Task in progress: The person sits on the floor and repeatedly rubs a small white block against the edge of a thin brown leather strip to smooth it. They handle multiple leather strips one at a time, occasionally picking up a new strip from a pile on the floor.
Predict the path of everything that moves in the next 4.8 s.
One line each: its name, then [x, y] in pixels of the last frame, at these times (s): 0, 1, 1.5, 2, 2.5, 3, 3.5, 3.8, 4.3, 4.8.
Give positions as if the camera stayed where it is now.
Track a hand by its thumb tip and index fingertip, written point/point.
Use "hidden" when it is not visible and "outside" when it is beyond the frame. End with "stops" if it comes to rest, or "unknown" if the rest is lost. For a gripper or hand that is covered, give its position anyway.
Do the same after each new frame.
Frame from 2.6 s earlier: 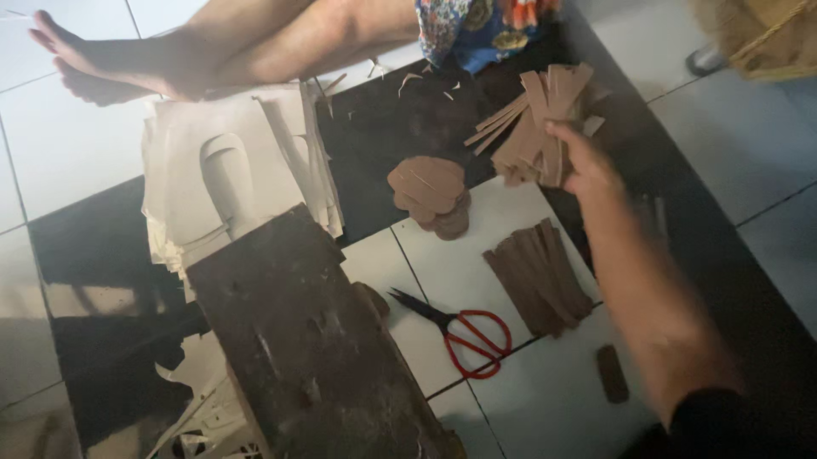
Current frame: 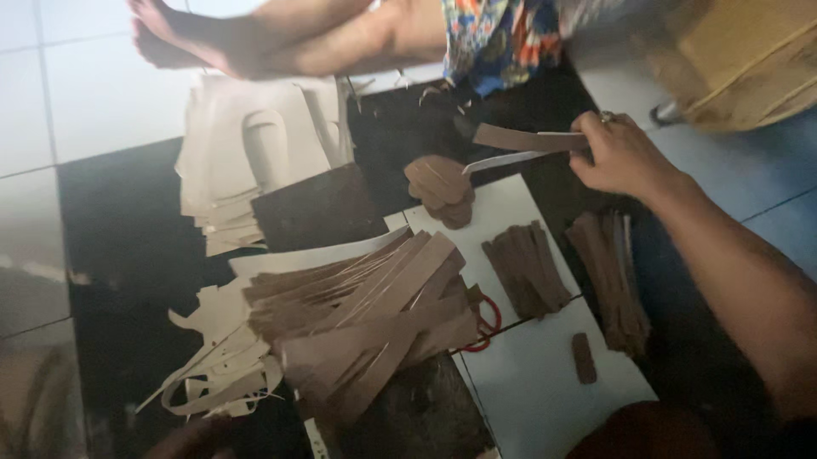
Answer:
bundle of wide brown leather strips: [366, 319] [366, 319] [366, 319] [366, 319] [366, 319] [340, 308] [326, 352] stops
pair of brown leather strips with white backs: [530, 144] outside outside outside [198, 453] hidden hidden hidden hidden hidden
thin brown leather strip with white back: [319, 258] [319, 258] [319, 258] [319, 258] [319, 258] [256, 221] [275, 217] [293, 273] outside outside
left hand: [251, 432]/[189, 402] outside outside outside outside [319, 368]/[318, 336] [334, 352]/[303, 300] [305, 240]/[196, 161] [191, 263]/[137, 233] outside
right hand: [569, 159]/[573, 130] outside [352, 357]/[354, 341] outside [345, 223]/[337, 182] [321, 196]/[312, 182] [334, 177]/[336, 160] [312, 231]/[312, 212] [494, 455]/[470, 437] outside/[473, 445]

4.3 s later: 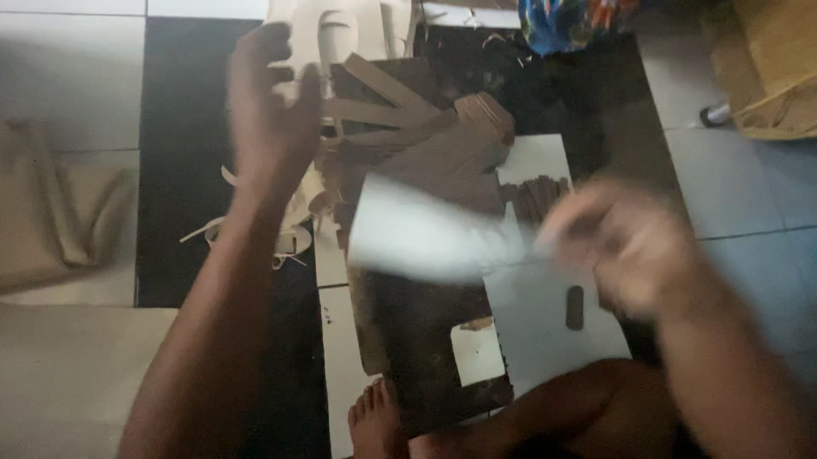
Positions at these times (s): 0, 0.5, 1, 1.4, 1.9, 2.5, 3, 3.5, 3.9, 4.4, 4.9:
thin brown leather strip with white back: [440, 242] [425, 310] [416, 353] [410, 357] [432, 370] [472, 348] [472, 354] [472, 358] [475, 357] [489, 343] [489, 326]
left hand: [317, 76]/[287, 31] [456, 362]/[465, 325] [454, 362]/[469, 333] [448, 377]/[472, 345] [491, 388]/[483, 345] [461, 378]/[478, 351] [460, 379]/[474, 357] [459, 381]/[470, 360] [461, 379]/[466, 365] [474, 376]/[480, 356] [490, 325]/[484, 319]
right hand: [551, 255]/[538, 233] [506, 336]/[494, 315] [499, 340]/[486, 327] [496, 351]/[485, 341] [489, 327]/[483, 333] [495, 315]/[488, 329] [497, 316]/[490, 330] [496, 308]/[489, 320] [496, 302]/[490, 315] [511, 300]/[504, 313] [513, 439]/[516, 414]

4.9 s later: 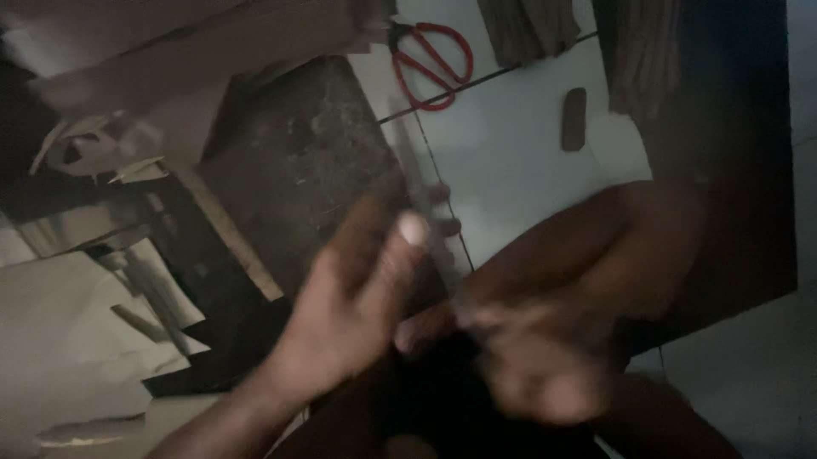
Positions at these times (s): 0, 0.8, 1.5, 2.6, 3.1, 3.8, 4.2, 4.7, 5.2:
thin brown leather strip with white back: [431, 223] [320, 297] [317, 300] [420, 259] [426, 259] [429, 261] [434, 262] [440, 258] [444, 252]
left hand: [413, 236]/[422, 215] [379, 299]/[394, 249] [406, 316]/[401, 270] [403, 301]/[413, 264] [398, 299]/[410, 267] [399, 296]/[410, 269] stops
right hand: [476, 361]/[483, 329] [454, 253]/[431, 234] [445, 263]/[433, 254] [453, 215]/[450, 228] [456, 211]/[449, 223] [447, 192]/[448, 212] [449, 186]/[449, 200] [447, 173]/[452, 191] [445, 165]/[449, 185]

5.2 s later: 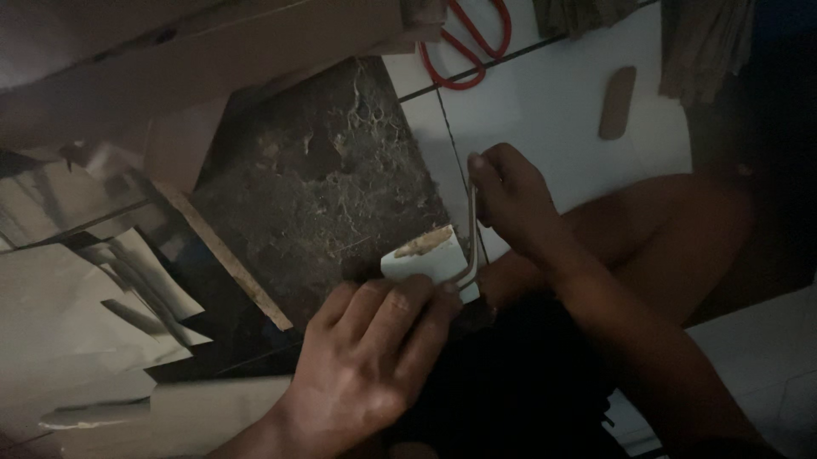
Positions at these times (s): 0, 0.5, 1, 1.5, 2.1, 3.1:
thin brown leather strip with white back: [472, 261] [471, 250] [492, 226] [557, 115] [554, 109] [554, 109]
left hand: [431, 321]/[446, 294] [438, 321]/[451, 299] [450, 325]/[469, 290] [423, 340]/[460, 289] [408, 320]/[427, 291] [192, 129]/[178, 44]
right hand: [471, 156]/[474, 176] [469, 154]/[472, 172] [523, 136]/[518, 156] [636, 79]/[641, 64] [618, 119]/[642, 94] [554, 157]/[555, 138]

